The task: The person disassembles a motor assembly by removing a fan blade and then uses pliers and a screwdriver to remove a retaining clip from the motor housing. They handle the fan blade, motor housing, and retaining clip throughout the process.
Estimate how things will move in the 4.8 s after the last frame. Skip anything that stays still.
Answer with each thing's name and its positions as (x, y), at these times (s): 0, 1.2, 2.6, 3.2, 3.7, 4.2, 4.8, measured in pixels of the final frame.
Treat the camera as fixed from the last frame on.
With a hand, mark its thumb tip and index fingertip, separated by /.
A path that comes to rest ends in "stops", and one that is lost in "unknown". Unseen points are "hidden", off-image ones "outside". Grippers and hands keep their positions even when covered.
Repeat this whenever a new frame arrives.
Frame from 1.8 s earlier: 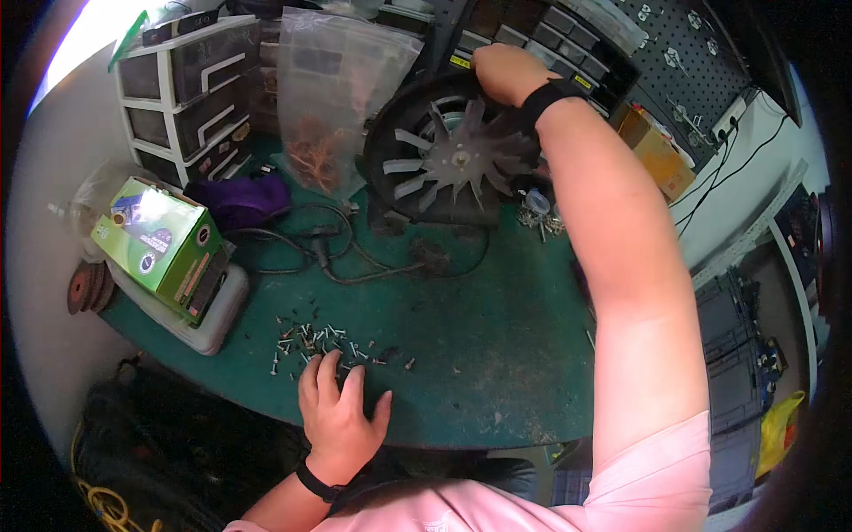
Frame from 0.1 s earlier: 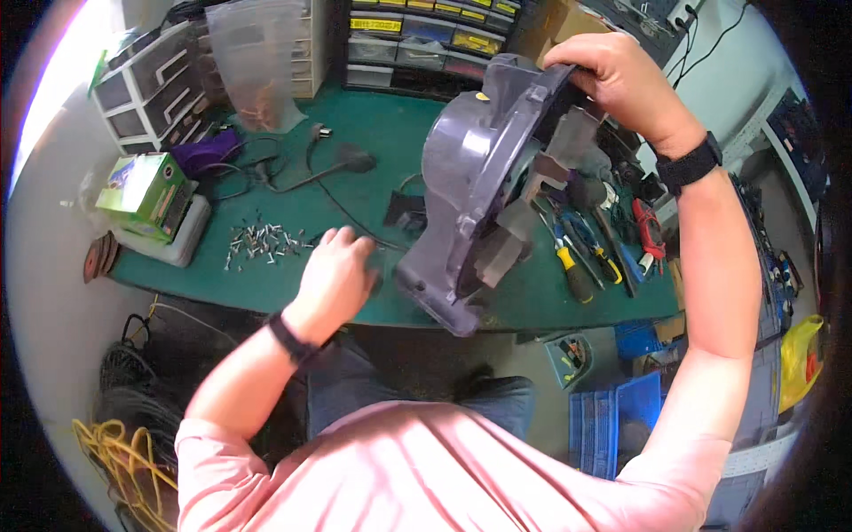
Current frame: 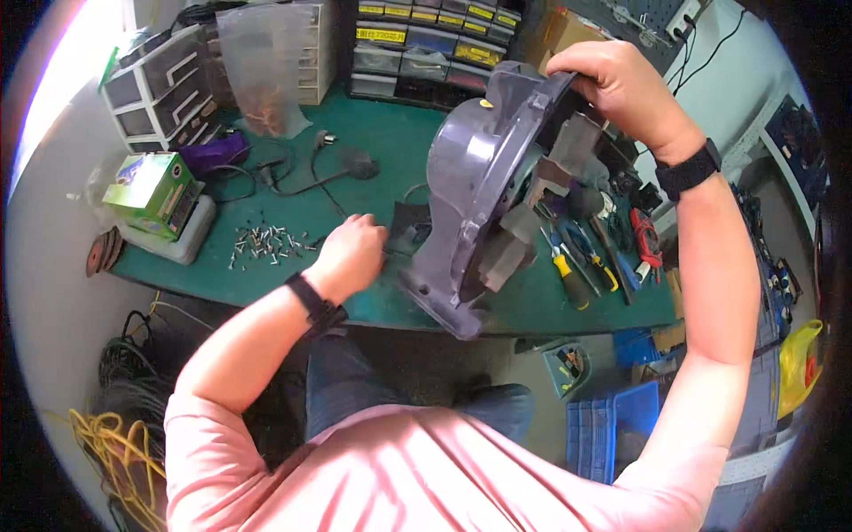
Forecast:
black motor housing: (493, 189) (470, 173) (555, 213) (555, 218) (553, 227) stops
metal fan blade: (541, 197) (494, 177) (562, 235) (563, 236) (559, 239) stops
silver wrench: hidden hidden hidden (596, 232) (560, 276) (506, 271) (489, 259)
small hex nut: hidden (494, 179) (530, 233) (518, 226) stops
left hand: (377, 260)/(376, 245) (333, 142)/(328, 134) (557, 145)/(560, 105) (527, 217)/(539, 190) (527, 219)/(538, 206) (520, 221)/(534, 212) (527, 228)/(535, 216)
right hand: (567, 86)/(556, 70) (497, 61)/(491, 49) (590, 235)/(588, 232) (606, 237)/(603, 238) (569, 307)/(565, 325) (508, 288)/(500, 310) (484, 275)/(468, 291)

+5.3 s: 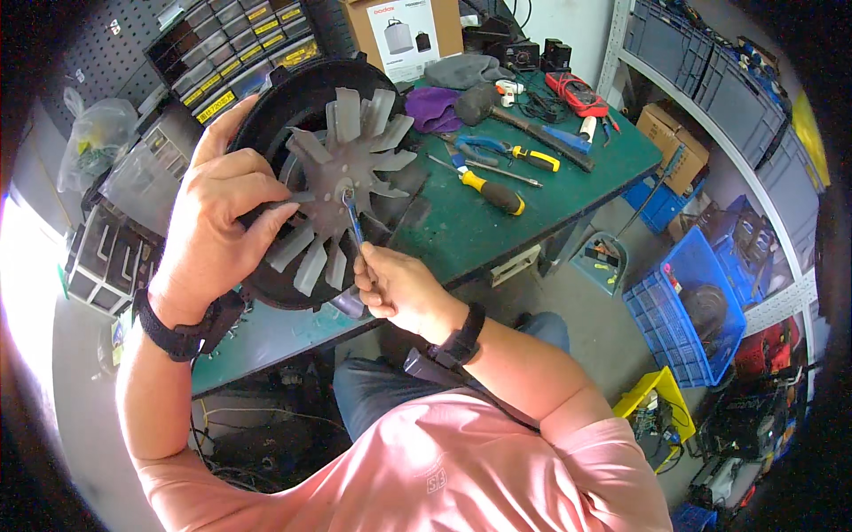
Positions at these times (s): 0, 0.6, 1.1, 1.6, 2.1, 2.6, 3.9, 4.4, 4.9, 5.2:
silver wrench: (357, 229) (363, 224) (365, 224) (364, 224) (362, 223) (364, 224) (367, 223) (367, 223) (373, 220) (374, 233)
left hand: (286, 208)/(277, 193) (281, 210)/(276, 196) (281, 207)/(277, 194) (283, 207)/(277, 196) (282, 208)/(276, 200) (283, 208)/(279, 198) (279, 205)/(279, 195) (273, 209)/(277, 203) (273, 204)/(276, 190) (268, 215)/(270, 196)
right hand: (368, 244)/(362, 269) (374, 236)/(372, 260) (375, 257)/(376, 248) (370, 254)/(369, 250) (369, 252)/(372, 245) (373, 253)/(373, 238) (379, 255)/(384, 216) (378, 255)/(384, 219) (381, 245)/(384, 226) (384, 244)/(389, 240)

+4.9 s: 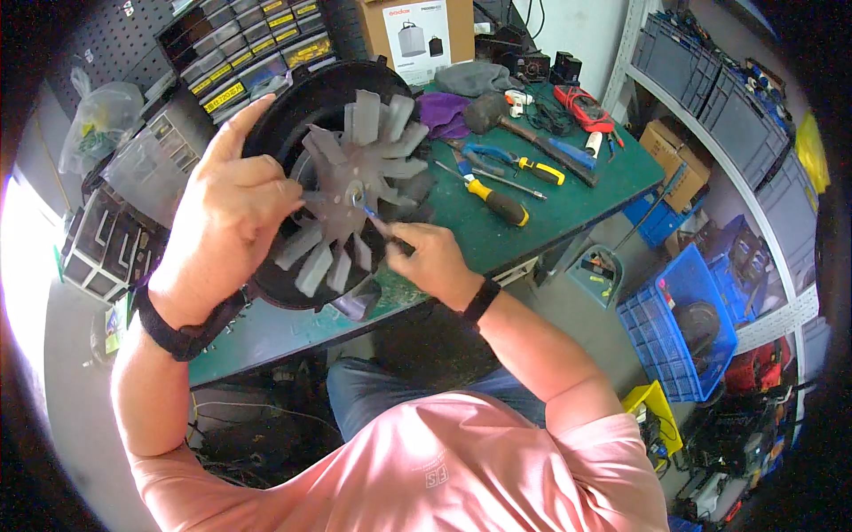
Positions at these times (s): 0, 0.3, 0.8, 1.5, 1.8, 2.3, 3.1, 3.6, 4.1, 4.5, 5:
black motor housing: (335, 184) (334, 186) (332, 188) stops
metal fan blade: (355, 190) (351, 196) (351, 198) (350, 199) (351, 200) (350, 200) (350, 199) (349, 198) (328, 209) (340, 204) (348, 202)
silver wrench: (379, 225) (380, 238) (380, 233) (385, 228) (391, 221) (390, 222) (384, 220) (388, 203) (384, 200) (379, 198) (392, 226)
left hand: (286, 205)/(292, 192) (281, 216)/(285, 198) (283, 210)/(287, 195) (281, 217)/(285, 198) (284, 215)/(288, 200) (280, 217)/(286, 201) (277, 219)/(286, 202) (273, 220)/(288, 200) (273, 220)/(285, 202) (277, 216)/(284, 202) (279, 217)/(282, 206)
right hand: (387, 251)/(390, 231) (390, 250)/(394, 245) (404, 252)/(401, 279) (402, 243)/(401, 271) (407, 231)/(405, 251) (408, 232)/(408, 253) (400, 227)/(401, 248) (413, 206)/(421, 217) (376, 222)/(379, 208) (422, 212)/(434, 207) (418, 237)/(409, 247)

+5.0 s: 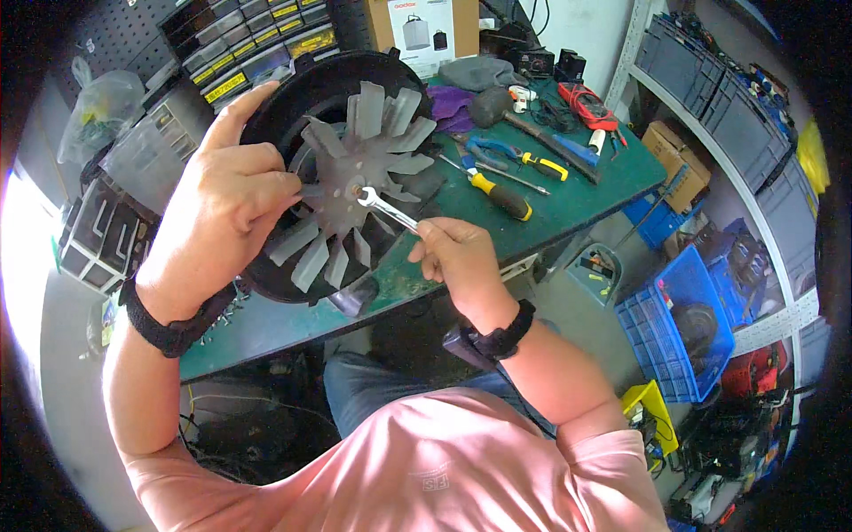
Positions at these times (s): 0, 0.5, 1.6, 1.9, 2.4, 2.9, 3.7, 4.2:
silver wrench: (395, 214) (391, 221) (450, 165) (561, 145) hidden hidden hidden hidden
right hand: (422, 225)/(412, 236) (408, 243)/(392, 257) (496, 185)/(498, 183) (565, 158)/(571, 166) (391, 200)/(410, 205) (363, 198)/(379, 194) stops

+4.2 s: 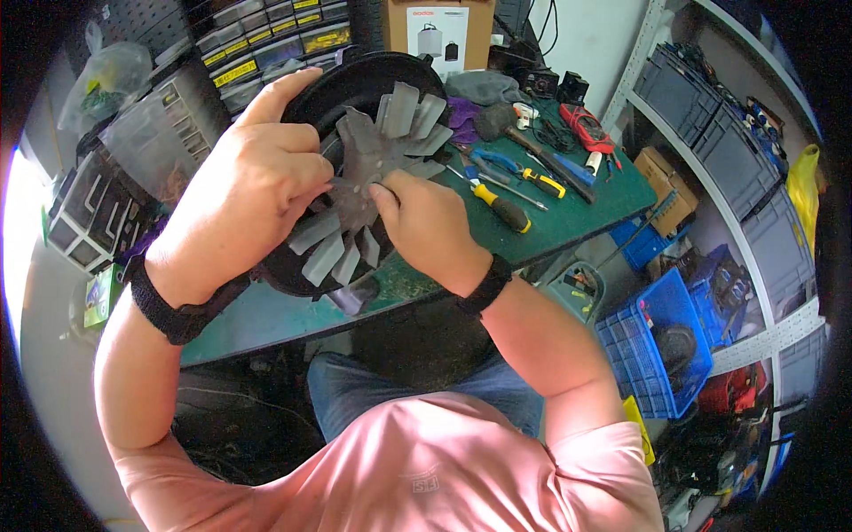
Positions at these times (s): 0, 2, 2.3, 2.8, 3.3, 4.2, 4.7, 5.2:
flat metal washer: hidden (376, 186) (378, 186) (371, 188) (380, 199) (401, 282) (352, 344) (221, 330)
left hand: (306, 188)/(313, 175) (315, 186)/(306, 185) (314, 187)/(309, 180) (318, 185)/(313, 178) (306, 188)/(318, 172) (371, 375)/(358, 343) (333, 347)/(356, 334) (229, 340)/(219, 325)
right hand: (373, 194)/(391, 191) (410, 183)/(405, 185) (376, 202)/(394, 174) (373, 202)/(386, 173) (378, 208)/(396, 183) (405, 297)/(418, 264) (361, 355)/(360, 331) (302, 369)/(286, 374)

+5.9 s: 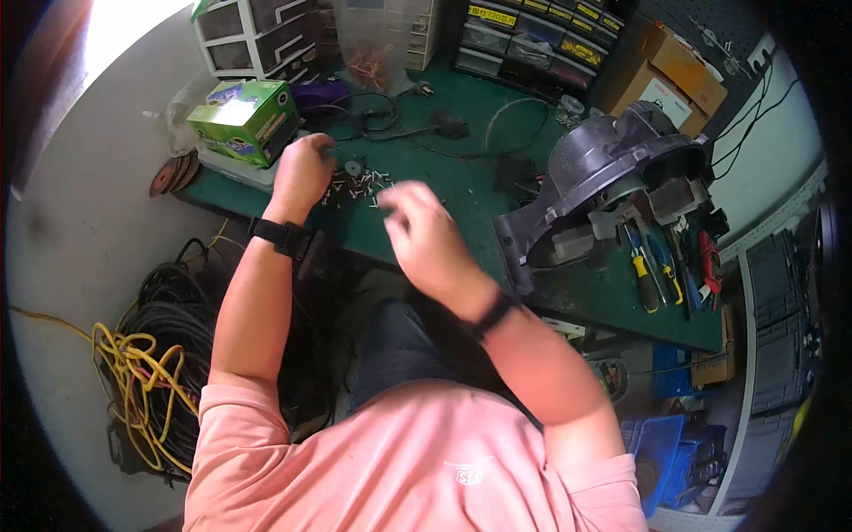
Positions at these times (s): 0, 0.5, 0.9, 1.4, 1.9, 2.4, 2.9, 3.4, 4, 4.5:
metal fan blade: (632, 219) (632, 219) (632, 219) (623, 211) (628, 223) (666, 308) (675, 370) (672, 396) (557, 465) (508, 464)
left hand: (331, 158)/(330, 143) (416, 148)/(409, 147) (548, 302)/(542, 256) (561, 282)/(535, 224) (566, 276)/(550, 235) (605, 343)/(597, 325) (638, 368)/(626, 366) (652, 380)/(633, 381) (572, 392)/(583, 386) (549, 376)/(551, 365)
right hand: (393, 221)/(386, 202) (630, 304)/(636, 291) (688, 217)/(696, 208) (665, 203)/(651, 222) (673, 218)/(663, 231) (712, 329)/(709, 328) (692, 402)/(685, 389) (678, 431)/(674, 416) (553, 470)/(552, 470) (507, 470)/(505, 469)

